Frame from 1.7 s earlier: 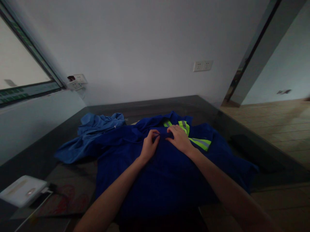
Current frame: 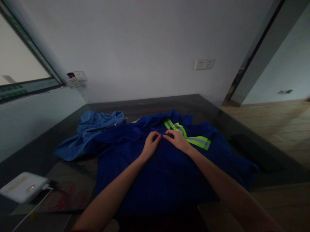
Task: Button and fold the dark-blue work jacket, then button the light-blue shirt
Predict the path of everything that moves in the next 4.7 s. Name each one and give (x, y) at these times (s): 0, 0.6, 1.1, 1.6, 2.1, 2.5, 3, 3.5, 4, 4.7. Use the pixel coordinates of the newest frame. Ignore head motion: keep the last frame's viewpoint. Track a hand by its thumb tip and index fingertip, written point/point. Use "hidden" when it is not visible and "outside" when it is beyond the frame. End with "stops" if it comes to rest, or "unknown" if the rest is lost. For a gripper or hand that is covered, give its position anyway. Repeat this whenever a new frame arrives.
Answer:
left hand: (160, 136)/(161, 138) (160, 136)/(161, 138) (160, 138)/(161, 139) (162, 137)/(160, 133) (161, 137)/(161, 137) (161, 135)/(161, 134) (154, 136)/(154, 134) (156, 140)/(156, 141) (153, 135)/(153, 135) (152, 141)/(155, 141)
right hand: (163, 135)/(165, 138) (165, 134)/(165, 136) (163, 138)/(163, 139) (166, 134)/(165, 134) (164, 137)/(163, 137) (168, 132)/(167, 132) (182, 121)/(181, 122) (177, 124)/(174, 120) (160, 144)/(160, 139) (158, 139)/(159, 139)

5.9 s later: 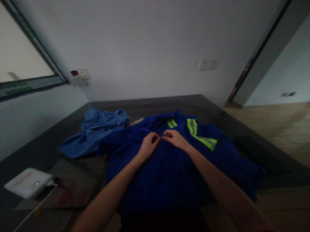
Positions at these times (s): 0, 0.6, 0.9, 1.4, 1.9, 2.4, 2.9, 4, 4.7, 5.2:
dark-blue work jacket with reflective stripes: (171, 162) (171, 162) (171, 162) (171, 162) (171, 162) (171, 162) (171, 162) (176, 161) (177, 162) (177, 163)
left hand: (160, 138)/(159, 139) (158, 138)/(157, 139) (157, 139)/(157, 139) (156, 139)/(156, 139) (159, 138)/(160, 132) (158, 136)/(159, 137) (159, 140)/(160, 134) (152, 142)/(152, 141) (154, 141)/(156, 137) (153, 141)/(159, 141)
right hand: (161, 138)/(162, 138) (161, 136)/(162, 136) (160, 138)/(160, 139) (159, 138)/(159, 140) (162, 133)/(162, 135) (160, 135)/(161, 136) (159, 136)/(160, 136) (169, 136)/(167, 134) (165, 138)/(165, 138) (161, 141)/(161, 139)

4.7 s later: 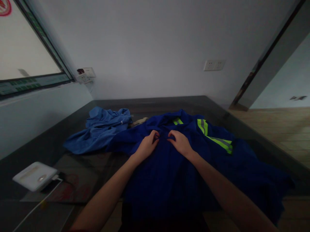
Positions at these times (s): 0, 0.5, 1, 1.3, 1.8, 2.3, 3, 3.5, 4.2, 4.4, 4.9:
left hand: (158, 140)/(160, 137) (156, 141)/(162, 141) (159, 139)/(161, 140) (161, 139)/(161, 141) (161, 139)/(160, 140) (161, 140)/(160, 141) (163, 141)/(163, 141) (163, 142)/(164, 137) (162, 140)/(162, 140) (162, 140)/(163, 136) (155, 133)/(157, 131)
right hand: (168, 139)/(168, 138) (164, 141)/(164, 139) (165, 139)/(164, 139) (165, 139)/(164, 139) (164, 140)/(164, 141) (165, 138)/(165, 141) (166, 137)/(166, 139) (165, 138)/(165, 139) (165, 138)/(165, 142) (166, 136)/(166, 140) (180, 124)/(180, 128)

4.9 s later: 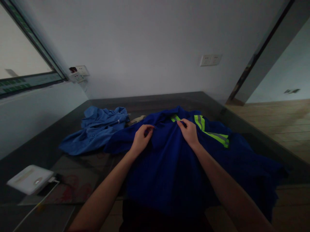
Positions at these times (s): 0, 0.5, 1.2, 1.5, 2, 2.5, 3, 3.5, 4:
left hand: (152, 131)/(154, 128) (158, 136)/(157, 136) (158, 134)/(159, 134) (157, 133)/(157, 132) (159, 135)/(159, 136) (159, 135)/(158, 137) (158, 136)/(158, 138) (158, 136)/(158, 137) (161, 136)/(161, 132)
right hand: (177, 120)/(177, 125) (178, 120)/(178, 124) (160, 137)/(163, 137) (161, 136)/(162, 137) (162, 135)/(161, 136) (161, 137)/(161, 137) (162, 135)/(163, 137) (161, 136)/(160, 137) (163, 134)/(161, 136)

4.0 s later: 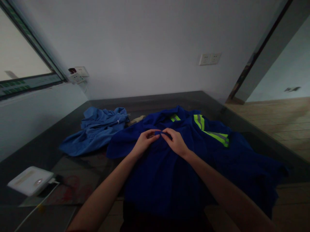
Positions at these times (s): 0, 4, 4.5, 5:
dark-blue work jacket with reflective stripes: (177, 161) hidden (94, 123) (88, 133)
right hand: (162, 134)/(161, 136) (170, 137)/(166, 135) (169, 137)/(165, 137) (167, 134)/(165, 134)

